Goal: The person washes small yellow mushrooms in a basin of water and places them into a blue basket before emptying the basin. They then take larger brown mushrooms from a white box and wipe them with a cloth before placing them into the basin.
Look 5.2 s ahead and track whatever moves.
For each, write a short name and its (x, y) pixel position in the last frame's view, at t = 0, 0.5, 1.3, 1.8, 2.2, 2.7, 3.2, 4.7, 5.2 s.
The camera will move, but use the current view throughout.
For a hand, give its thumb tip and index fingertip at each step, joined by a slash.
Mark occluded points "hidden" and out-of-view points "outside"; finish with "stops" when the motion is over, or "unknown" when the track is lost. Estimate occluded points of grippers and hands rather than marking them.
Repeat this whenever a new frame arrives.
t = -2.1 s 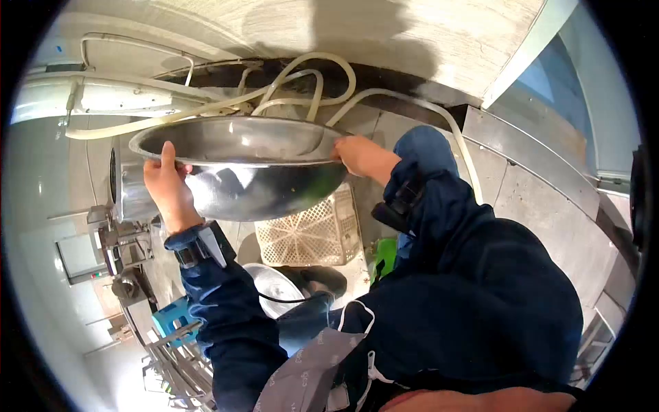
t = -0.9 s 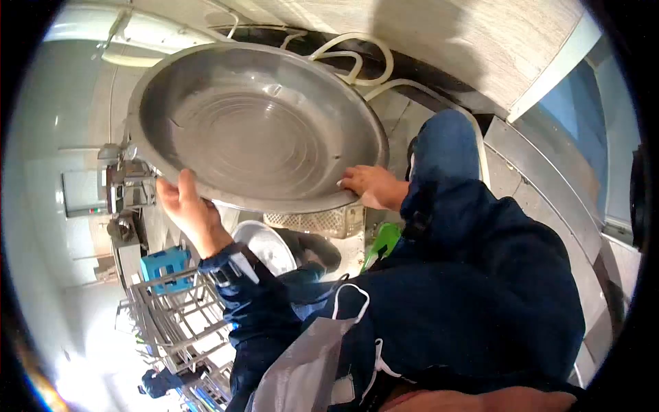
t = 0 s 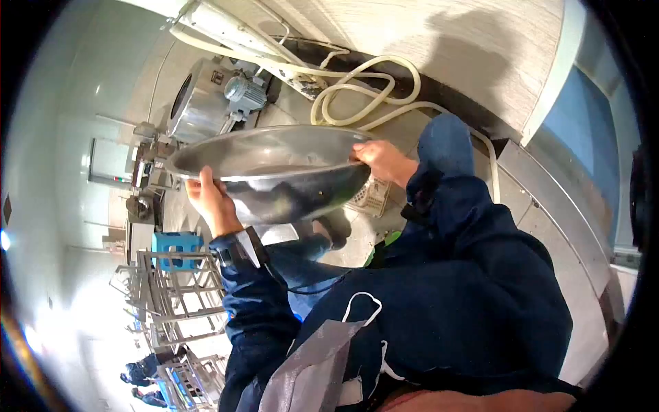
large steel basin: (272, 172) (297, 154) (325, 158) (315, 152) (311, 154) (311, 152) (318, 143) stops
cream rubber hose: (438, 107) (438, 107) (438, 107) (438, 107) (438, 107) (438, 107) (438, 107) (500, 182) (521, 136)
left hand: (206, 167)/(201, 171) (241, 203)/(238, 206) (291, 243)/(298, 232) (342, 258)/(350, 256) (344, 260)/(353, 257) (344, 261)/(354, 260) (335, 242)/(327, 234) (235, 190)/(238, 188) (295, 152)/(296, 146)
right hand: (364, 159)/(353, 155) (357, 154)/(350, 155) (365, 210)/(359, 209) (360, 199)/(351, 196) (355, 206)/(343, 199) (354, 207)/(342, 197) (336, 178)/(328, 171) (500, 270)/(507, 267) (557, 195)/(564, 177)

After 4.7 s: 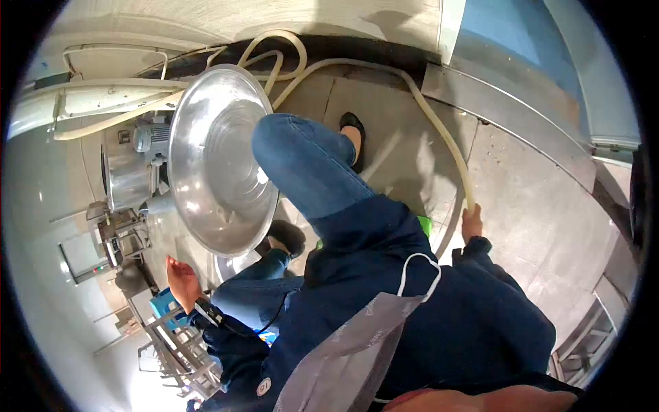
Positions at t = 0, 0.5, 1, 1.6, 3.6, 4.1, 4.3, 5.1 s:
cream rubber hose: (432, 115) (435, 64) (421, 25) (362, 42) (159, 175) (232, 111) (234, 109) (275, 95)
left hand: (167, 262)/(169, 258) (184, 214)/(185, 204) (332, 138)/(341, 120) (349, 97)/(367, 106) (175, 288)/(182, 274) (212, 216)/(221, 204) (209, 220)/(216, 211) (54, 153)/(52, 153)
right hand: (466, 210)/(474, 203) (505, 124)/(509, 99) (470, 46)/(482, 20) (424, 13)/(438, 0) unknown

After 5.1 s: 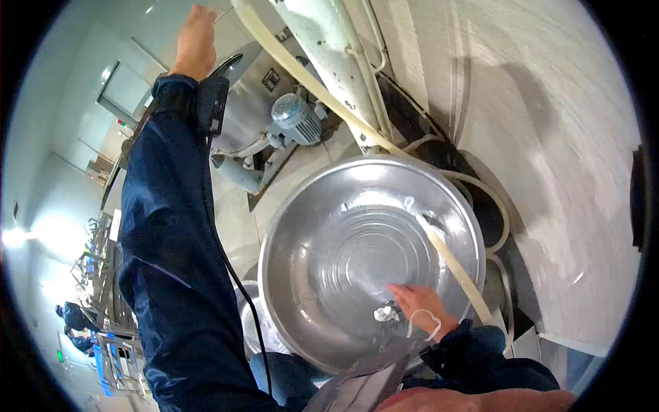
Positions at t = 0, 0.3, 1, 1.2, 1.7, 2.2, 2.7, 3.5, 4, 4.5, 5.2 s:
cream rubber hose: (461, 276) (461, 276) (461, 276) (461, 276) (461, 276) (461, 276) (457, 247) (437, 265) (436, 277) (365, 353) (402, 362)
left hand: (206, 11)/(202, 4) outside (237, 18)/(230, 1) (216, 23)/(213, 1) outside (209, 248)/(217, 229) outside outside outside outside outside
right hand: (400, 298)/(391, 285) (406, 297)/(400, 284) (418, 313)/(411, 300) (403, 320)/(395, 309) (400, 298)/(394, 288) (419, 333)/(418, 315) (470, 280)/(473, 255) (449, 289)/(443, 264) (445, 301)/(436, 282) (357, 363)/(341, 353) outside

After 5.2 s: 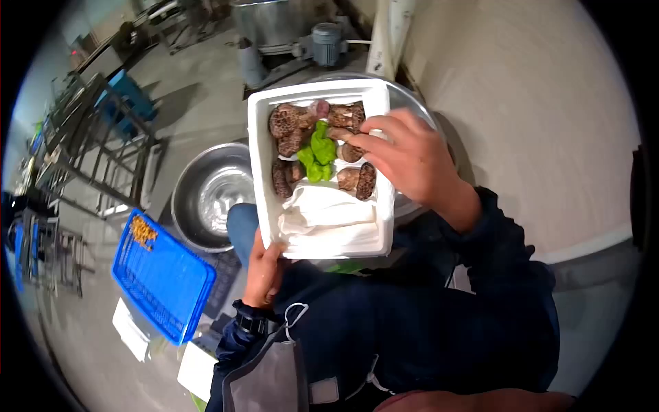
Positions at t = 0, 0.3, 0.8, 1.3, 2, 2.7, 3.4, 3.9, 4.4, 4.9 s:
white foam box: (321, 170) (369, 167) (310, 161) (248, 174) (325, 178) (330, 182) (260, 198) (149, 267) (159, 265) (158, 330)
brown mushroom with round cap: (350, 152) (396, 154) (399, 126) (370, 179) hidden hidden (378, 185) (370, 176) (370, 130) (339, 120)
brown mushroom with long stem: (347, 115) (347, 115) (347, 115) (347, 115) (349, 132) (354, 148) (258, 165) hidden hidden hidden
left hand: (283, 245)/(279, 220) (314, 229)/(307, 201) (273, 228)/(264, 212) (234, 246)/(220, 233) (282, 244)/(272, 217) (288, 247)/(275, 220) (231, 283)/(220, 268) (187, 322)/(186, 314) (189, 319)/(190, 310) (202, 366)/(197, 360)
right hand: (382, 153)/(368, 136) (405, 157)/(400, 152) (403, 134)/(402, 135) (375, 165)/(377, 159) (371, 142)/(356, 130) (374, 158)/(370, 150) (383, 135)/(381, 125) (376, 184)/(370, 181) (387, 143)/(376, 139) (365, 104)/(354, 101)

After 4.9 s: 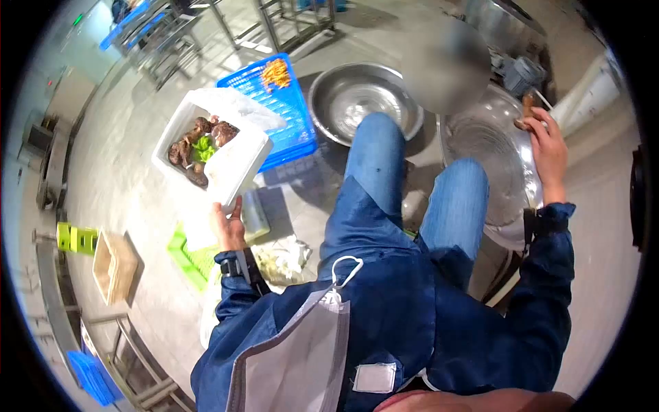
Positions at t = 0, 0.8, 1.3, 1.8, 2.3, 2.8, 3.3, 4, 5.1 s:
white foam box: (211, 147) (206, 218) stops
brown mushroom with round cap: (526, 113) (510, 103) (373, 97) (370, 143) (328, 169) (215, 264) (284, 323) (292, 315) (248, 265)
left hand: (217, 203)/(218, 196) (222, 238)/(224, 238) (275, 173)/(284, 164) (371, 149)/(370, 144) (352, 170)/(345, 165) (220, 260)/(218, 256) (281, 316)/(287, 316) (288, 308)/(289, 308) (246, 247)/(247, 249)
right hand: (537, 132)/(533, 121) (524, 121)/(525, 107) (391, 113)/(381, 108) (410, 133)/(405, 123) (339, 170)/(326, 144) (304, 151)/(293, 137) (339, 122)/(331, 112) (378, 101)/(373, 93) (472, 171)/(468, 165)

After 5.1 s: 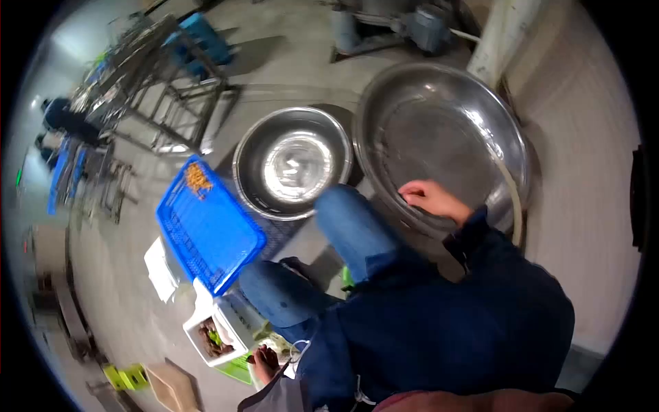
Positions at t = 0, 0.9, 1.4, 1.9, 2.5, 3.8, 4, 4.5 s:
brown mushroom with round cap: (267, 356) hidden hidden (233, 346) (293, 378) (325, 354) (333, 357) (316, 371)
left hand: (255, 349)/(258, 350) (239, 311)/(243, 311) (231, 310)/(235, 309) (229, 335)/(232, 333) (285, 373)/(286, 371) (320, 354)/(320, 349) (329, 353)/(330, 350) (307, 370)/(311, 368)
right hand: (408, 200)/(402, 193) (440, 345)/(439, 340) (425, 343)/(423, 336) (430, 334)/(428, 328) (450, 293)/(452, 291) (381, 204)/(372, 195) (354, 201)/(350, 190) (324, 205)/(319, 194)

